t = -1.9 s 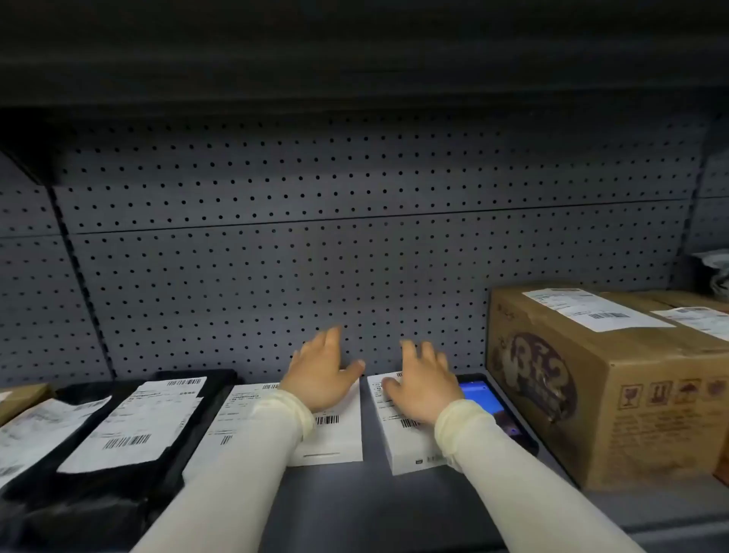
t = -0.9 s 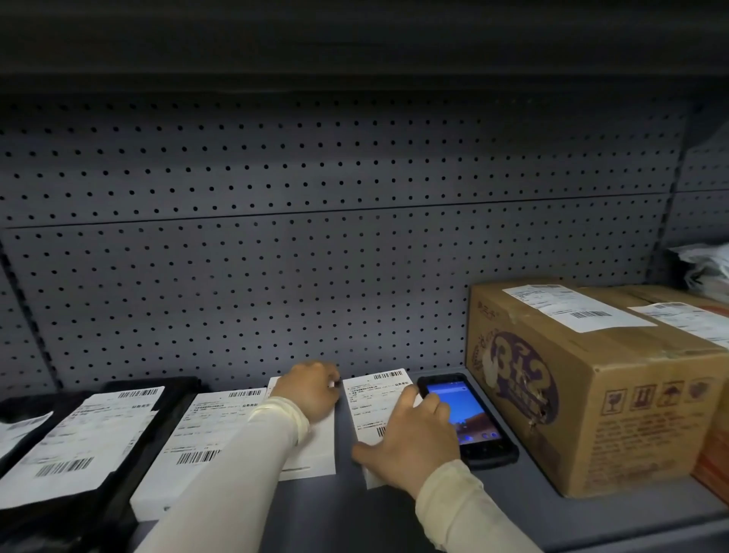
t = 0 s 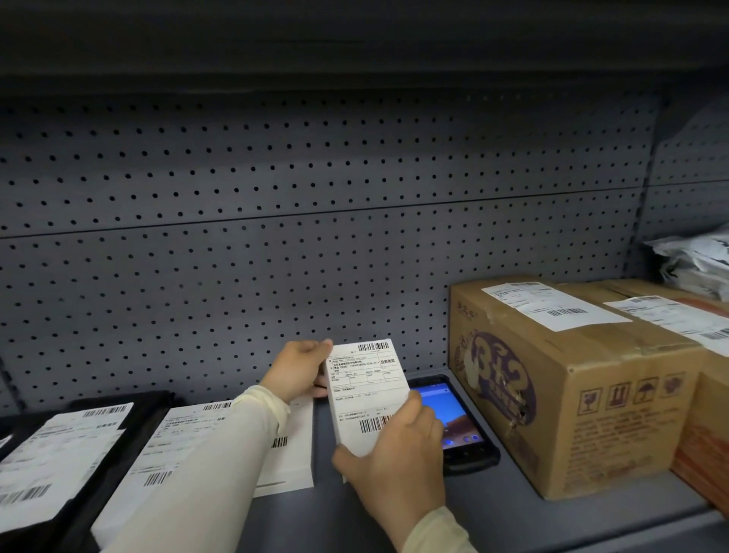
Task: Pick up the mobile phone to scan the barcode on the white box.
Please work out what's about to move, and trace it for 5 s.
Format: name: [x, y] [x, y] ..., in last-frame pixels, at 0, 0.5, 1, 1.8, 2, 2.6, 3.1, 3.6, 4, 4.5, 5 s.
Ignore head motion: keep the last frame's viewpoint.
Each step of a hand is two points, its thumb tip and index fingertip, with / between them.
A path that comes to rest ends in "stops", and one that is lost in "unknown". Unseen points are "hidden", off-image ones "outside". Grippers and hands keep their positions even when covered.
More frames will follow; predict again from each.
white box with shipping label: [370, 401] [356, 394] [353, 393] [349, 390] [351, 389] [355, 383] [354, 374] [355, 378] [351, 379] stops
black mobile phone scanner: [450, 423] [450, 423] [443, 421] [434, 411] [434, 412] [422, 427] [419, 426] [422, 436] [416, 440] [413, 448] [413, 455]
left hand: [331, 342]/[339, 362] [312, 330]/[321, 350] [308, 326]/[320, 344] [306, 325]/[319, 337] [308, 324]/[319, 333] [312, 319]/[322, 324] [322, 311]/[328, 310] [322, 315]/[327, 315] [322, 318]/[328, 318] [323, 322]/[328, 320] [322, 324]/[328, 323]
right hand: [337, 436]/[403, 384] [428, 412]/[449, 391] [417, 427]/[470, 402] [409, 425]/[455, 390] [407, 427]/[455, 392] [399, 443]/[443, 407] [397, 438]/[443, 404] [397, 447]/[445, 411] [388, 449]/[439, 416] [384, 457]/[440, 422] [383, 461]/[440, 431]

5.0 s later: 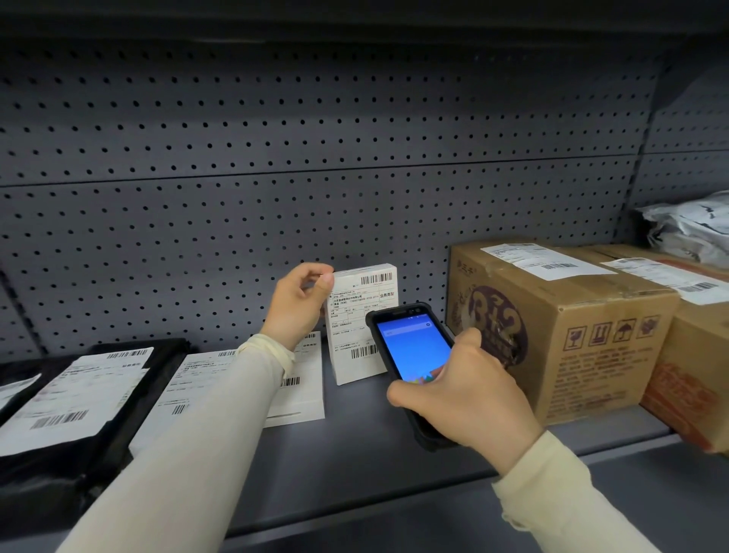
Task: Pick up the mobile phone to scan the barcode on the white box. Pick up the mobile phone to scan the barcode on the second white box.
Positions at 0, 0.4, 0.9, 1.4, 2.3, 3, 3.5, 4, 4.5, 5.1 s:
white box with shipping label: [360, 324] [361, 325] [359, 324] [362, 322] [374, 359] [386, 383] stops
black mobile phone scanner: [421, 372] [420, 373] [417, 372] [419, 354] [439, 335] [429, 332] [400, 321] [395, 328] [401, 326] [387, 319]
left hand: [332, 274]/[338, 274] [332, 278]/[337, 275] [331, 274]/[337, 274] [335, 275]/[335, 267] [336, 310]/[332, 325] [335, 330]/[330, 333] [319, 367]/[279, 347] [332, 394]/[280, 383] [330, 391]/[277, 372] [334, 395]/[261, 360]
right hand: [392, 384]/[443, 361] [391, 383]/[440, 359] [388, 384]/[439, 362] [392, 364]/[440, 345] [415, 345]/[458, 330] [406, 344]/[450, 325] [378, 332]/[421, 314] [370, 340]/[414, 320] [377, 340]/[420, 319] [364, 334]/[405, 313]

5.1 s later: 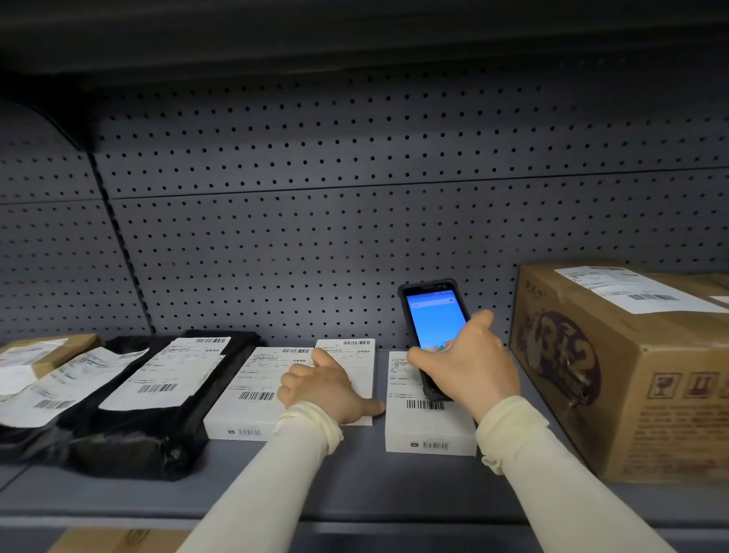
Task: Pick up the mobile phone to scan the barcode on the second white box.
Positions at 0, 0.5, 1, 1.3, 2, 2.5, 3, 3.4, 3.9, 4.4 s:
black mobile phone scanner: [440, 336] [430, 341] [433, 344] [437, 346] [411, 360] [406, 372] [407, 381] [403, 389] [405, 392] [401, 397]
white box with shipping label: [343, 381] [354, 381] [358, 375] [359, 367] [349, 334] stops
left hand: [381, 405]/[317, 361] [392, 404]/[322, 366] [390, 406]/[329, 372] [387, 407]/[329, 361] [382, 389]/[311, 342] [366, 376]/[320, 364] [363, 377]/[321, 366] [346, 380]/[320, 366] [351, 381]/[316, 361] [333, 365]/[321, 361]
right hand: [414, 349]/[460, 333] [407, 355]/[450, 334] [410, 359]/[454, 337] [410, 357]/[459, 336] [388, 373]/[432, 352] [375, 381]/[424, 364] [374, 389]/[421, 376] [368, 392]/[420, 386] [373, 398]/[423, 386] [367, 404]/[415, 394]

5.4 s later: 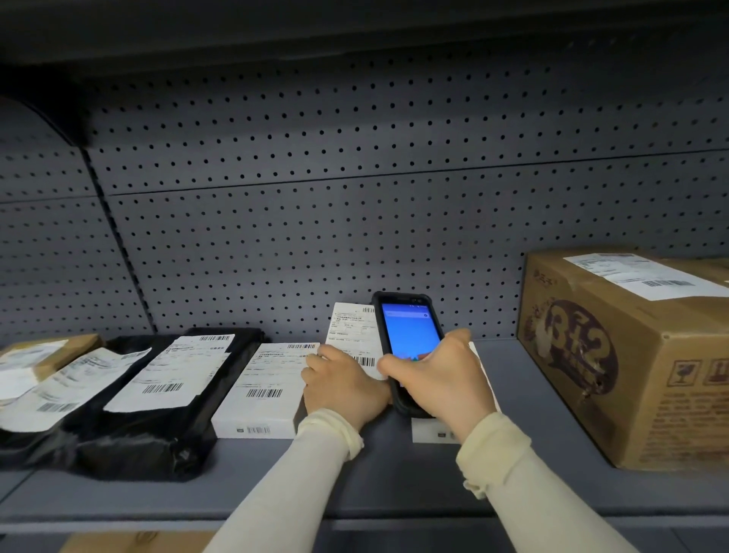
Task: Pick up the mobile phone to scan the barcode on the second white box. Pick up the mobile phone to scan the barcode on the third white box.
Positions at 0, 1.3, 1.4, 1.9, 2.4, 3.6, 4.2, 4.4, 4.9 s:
black mobile phone scanner: [412, 351] [393, 350] [389, 349] [361, 323] [344, 322] [340, 349] [347, 368] [343, 378] [325, 392]
white box with shipping label: [357, 352] [363, 378] stops
white box with shipping label: [265, 390] [265, 390] [265, 390] [265, 390] [267, 385] [266, 382] [264, 341] [262, 341] [257, 349]
left hand: [374, 369]/[329, 355] [297, 345]/[281, 344] [292, 360]/[272, 352] [312, 371]/[263, 346] [320, 389]/[262, 362] [311, 410]/[245, 384] [304, 378]/[264, 372] [292, 376]/[255, 371] [237, 359]/[250, 369]
right hand: [385, 360]/[431, 346] [370, 361]/[412, 343] [366, 359]/[408, 343] [337, 331]/[380, 317] [319, 331]/[365, 314] [314, 362]/[360, 337] [320, 385]/[367, 356] [313, 395]/[361, 367] [289, 409]/[339, 386]

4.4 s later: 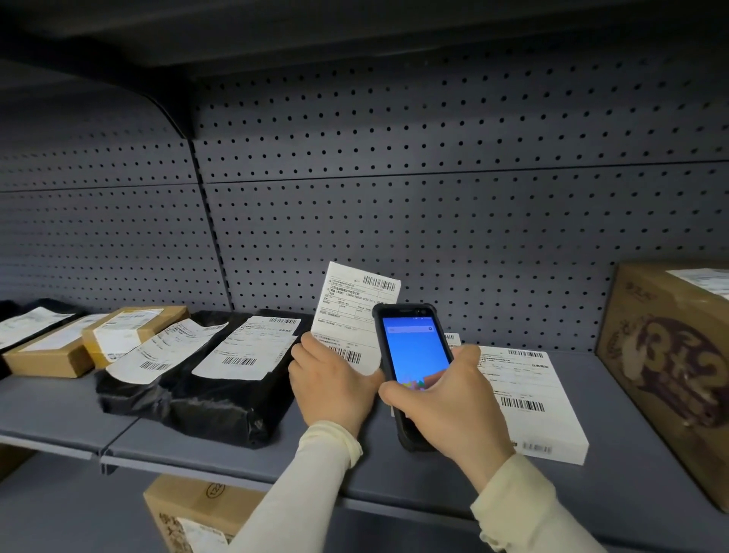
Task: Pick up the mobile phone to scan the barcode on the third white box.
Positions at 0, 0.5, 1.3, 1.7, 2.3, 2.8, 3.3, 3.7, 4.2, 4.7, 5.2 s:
black mobile phone scanner: [418, 372] [403, 383] [408, 383] [404, 384] [397, 387] [396, 387] [397, 394] [396, 398] [398, 400] [394, 403] [394, 408]
left hand: [364, 364]/[326, 355] [320, 342]/[322, 353] [334, 335]/[324, 352] [324, 340]/[321, 351] [315, 341]/[321, 354] [317, 367]/[314, 354] [314, 349]/[320, 348] [312, 356]/[319, 347] [317, 340]/[320, 351] [317, 360]/[318, 348] [335, 372]/[319, 349]
right hand: [389, 385]/[436, 364] [369, 395]/[416, 379] [371, 394]/[419, 377] [369, 392]/[414, 383] [364, 393]/[409, 384] [364, 389]/[407, 385] [363, 396]/[410, 390] [366, 402]/[411, 392] [366, 406]/[412, 396] [362, 409]/[410, 399] [362, 414]/[408, 403]

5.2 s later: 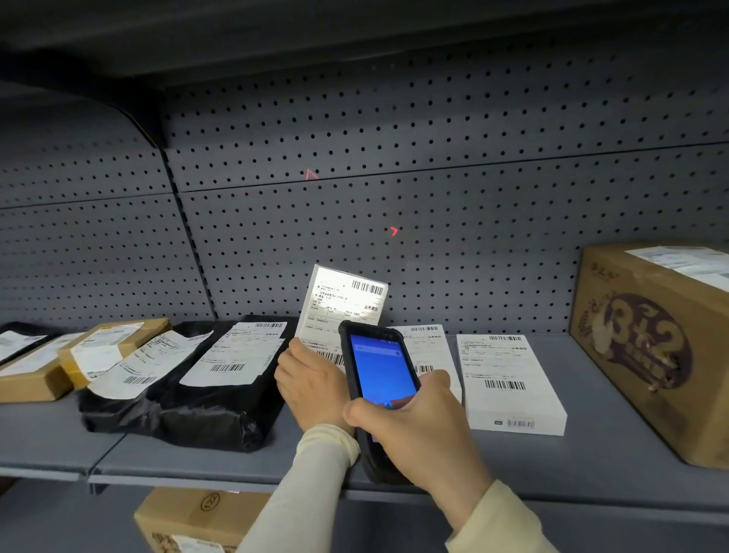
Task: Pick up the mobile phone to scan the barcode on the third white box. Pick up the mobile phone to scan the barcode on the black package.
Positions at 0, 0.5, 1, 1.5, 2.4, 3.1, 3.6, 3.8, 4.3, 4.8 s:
black mobile phone scanner: [384, 396] [388, 400] [388, 399] [390, 399] [388, 369] [374, 351] [364, 338] [367, 328] [354, 321] [324, 325]
white box with shipping label: [336, 328] [338, 328] [338, 328] [339, 328] [333, 325] [330, 367] stops
left hand: [325, 371]/[308, 349] [298, 347]/[308, 344] [299, 351]/[310, 343] [297, 341]/[314, 343] [318, 331]/[308, 336] [333, 369]/[307, 364] [342, 367]/[319, 339] [310, 330]/[294, 303] [231, 309]/[219, 304] [216, 332]/[203, 327]
right hand: [354, 404]/[398, 390] [357, 407]/[401, 396] [357, 404]/[402, 395] [360, 401]/[405, 395] [355, 380]/[399, 372] [340, 360]/[388, 350] [336, 344]/[379, 336] [338, 336]/[379, 331] [329, 331]/[367, 322] [297, 336]/[339, 321]

